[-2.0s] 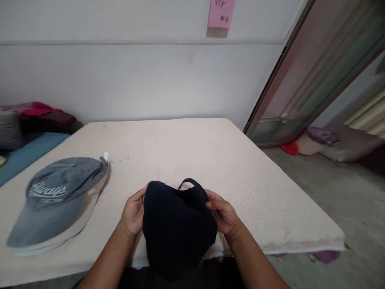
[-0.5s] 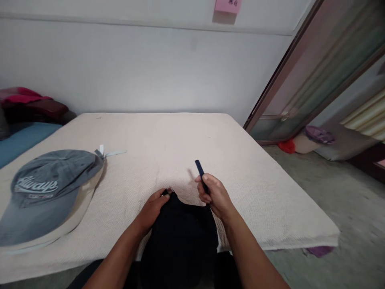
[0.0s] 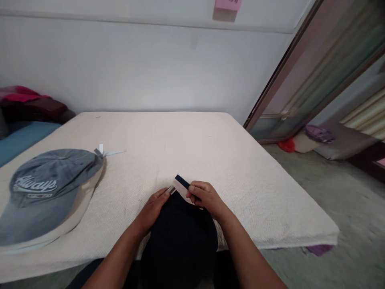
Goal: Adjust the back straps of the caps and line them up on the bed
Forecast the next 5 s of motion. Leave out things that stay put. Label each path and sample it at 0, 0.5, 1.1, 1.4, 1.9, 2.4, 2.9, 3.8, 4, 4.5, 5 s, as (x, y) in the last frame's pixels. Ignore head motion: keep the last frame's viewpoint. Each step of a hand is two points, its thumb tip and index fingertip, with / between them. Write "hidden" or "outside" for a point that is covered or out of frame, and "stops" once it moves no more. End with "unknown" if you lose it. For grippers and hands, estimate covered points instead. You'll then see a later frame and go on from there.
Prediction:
navy blue baseball cap: (180, 239) (179, 242) (179, 246) (179, 248) (179, 251) (177, 248) (179, 252) (181, 254) stops
left hand: (171, 189)/(180, 189) (170, 189)/(173, 193) (171, 193)/(174, 201) (176, 199)/(174, 207) (181, 210)/(185, 205) (175, 202)/(177, 203) (179, 209)/(181, 208) (178, 207)/(177, 211) (178, 205)/(176, 212) (176, 205)/(176, 214) (180, 209)/(183, 207)
right hand: (188, 187)/(188, 197) (183, 190)/(185, 203) (184, 198)/(188, 209) (184, 200)/(185, 206) (179, 206)/(176, 202) (187, 200)/(184, 200) (185, 205)/(182, 200) (183, 206)/(179, 200) (185, 204)/(181, 197) (180, 206)/(177, 201) (180, 206)/(177, 202)

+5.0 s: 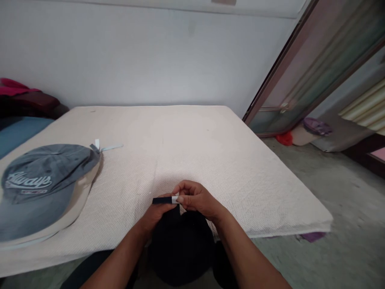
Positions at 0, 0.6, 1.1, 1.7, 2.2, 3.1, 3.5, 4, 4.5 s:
navy blue baseball cap: (181, 246) (181, 246) (180, 240) (178, 224) (166, 205) (207, 149) (237, 120) (237, 133) (237, 133)
left hand: (178, 202)/(181, 200) (176, 207)/(179, 204) (170, 194)/(171, 200) (155, 183)/(163, 184) (135, 183)/(141, 176) (169, 175)/(174, 174) (170, 177)/(174, 175) (170, 180)/(172, 178) (120, 184)/(116, 183)
right hand: (178, 199)/(175, 195) (176, 202)/(174, 198) (180, 193)/(177, 192) (195, 184)/(193, 181) (199, 170)/(191, 175) (231, 160)/(230, 158) (254, 133)/(255, 132) (259, 147)/(260, 148) (241, 160)/(241, 158)

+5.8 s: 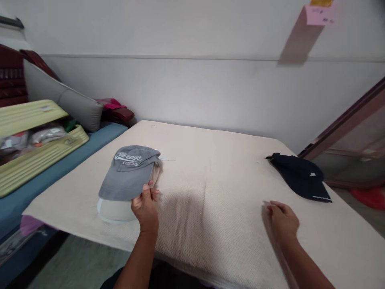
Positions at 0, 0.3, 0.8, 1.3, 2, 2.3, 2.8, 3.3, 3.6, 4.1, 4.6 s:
gray 'Always' baseball cap: (129, 170) (166, 173) (213, 204) (225, 234) (235, 249) (240, 252) (234, 252) (232, 259) (232, 259) (237, 260) (241, 266)
left hand: (147, 184)/(152, 184) (183, 198)/(186, 196) (222, 240)/(221, 250) (201, 205)/(208, 207) (223, 220)/(221, 214) (221, 219)/(223, 205) (220, 200)/(219, 199) (226, 208)/(224, 203) (225, 207)/(227, 205) (229, 206)/(229, 210) (232, 212)/(231, 215)
right hand: (270, 205)/(270, 202) (224, 201)/(217, 204) (243, 197)/(232, 192) (250, 215)/(239, 203) (267, 211)/(251, 198) (262, 221)/(255, 208) (266, 202)/(267, 199) (239, 210)/(239, 209) (234, 214)/(237, 213) (253, 208)/(251, 206) (237, 211)/(239, 213)

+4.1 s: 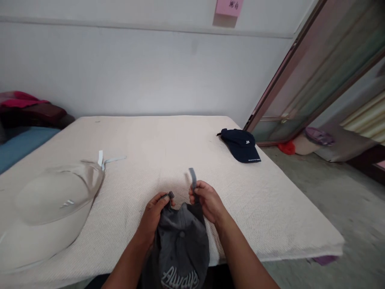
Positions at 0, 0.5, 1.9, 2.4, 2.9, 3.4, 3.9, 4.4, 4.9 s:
gray 'Always' baseball cap: (180, 246) (181, 252) (180, 252) (180, 253) (180, 255) stops
left hand: (170, 196)/(172, 200) (173, 202)/(173, 205) (169, 200)/(168, 208) (170, 202)/(168, 207) (169, 203)/(169, 211) (170, 204)/(169, 215) (174, 206)/(171, 212) (173, 209)/(173, 213) (177, 211)/(175, 218)
right hand: (193, 191)/(192, 189) (175, 200)/(180, 201) (181, 208)/(176, 209) (175, 203)/(174, 205) (175, 202)/(179, 208) (175, 203)/(179, 210) (176, 205)/(176, 206) (175, 211)/(172, 205) (181, 200)/(181, 197)

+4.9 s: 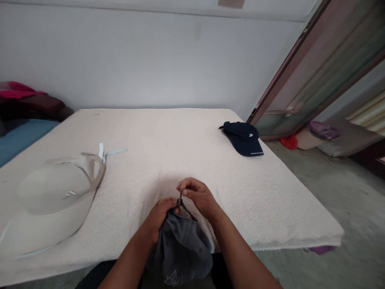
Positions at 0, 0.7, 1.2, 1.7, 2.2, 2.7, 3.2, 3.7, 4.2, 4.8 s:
right hand: (183, 192)/(183, 189) (181, 201)/(180, 197) (182, 202)/(180, 199) (180, 200)/(179, 200) (179, 201)/(178, 199) (180, 200)/(178, 199) (179, 200)/(177, 199) (180, 205)/(173, 201) (177, 210)/(175, 204) (176, 212)/(175, 204)

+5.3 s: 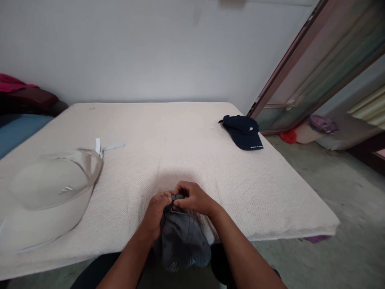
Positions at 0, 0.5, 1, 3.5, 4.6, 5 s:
gray 'Always' baseball cap: (183, 238) (181, 237) (182, 239) (165, 194) (218, 132) (215, 135)
right hand: (176, 204)/(175, 197) (177, 201)/(181, 195) (178, 204)/(179, 197) (201, 198)/(194, 187) (234, 143)/(239, 144) (230, 156)/(230, 154)

